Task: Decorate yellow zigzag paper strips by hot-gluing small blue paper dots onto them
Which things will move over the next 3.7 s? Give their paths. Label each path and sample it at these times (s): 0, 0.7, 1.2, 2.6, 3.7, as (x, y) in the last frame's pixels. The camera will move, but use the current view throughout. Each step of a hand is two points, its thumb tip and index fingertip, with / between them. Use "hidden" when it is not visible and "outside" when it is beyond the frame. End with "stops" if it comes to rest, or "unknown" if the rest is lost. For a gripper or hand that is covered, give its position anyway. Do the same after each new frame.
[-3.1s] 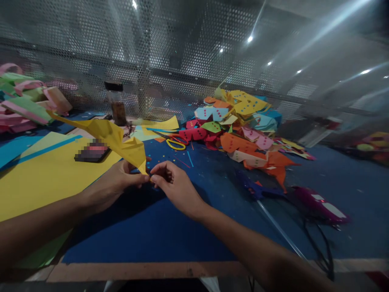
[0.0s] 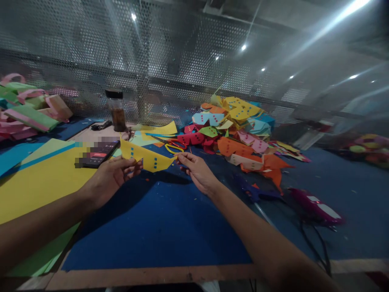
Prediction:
yellow zigzag paper strip with blue dots: (146, 158) (148, 159) (150, 161) (156, 162) (154, 163)
right hand: (177, 155)/(175, 156) (179, 151)/(176, 154) (172, 162)/(168, 162) (179, 156)/(178, 150) (176, 158)/(176, 156)

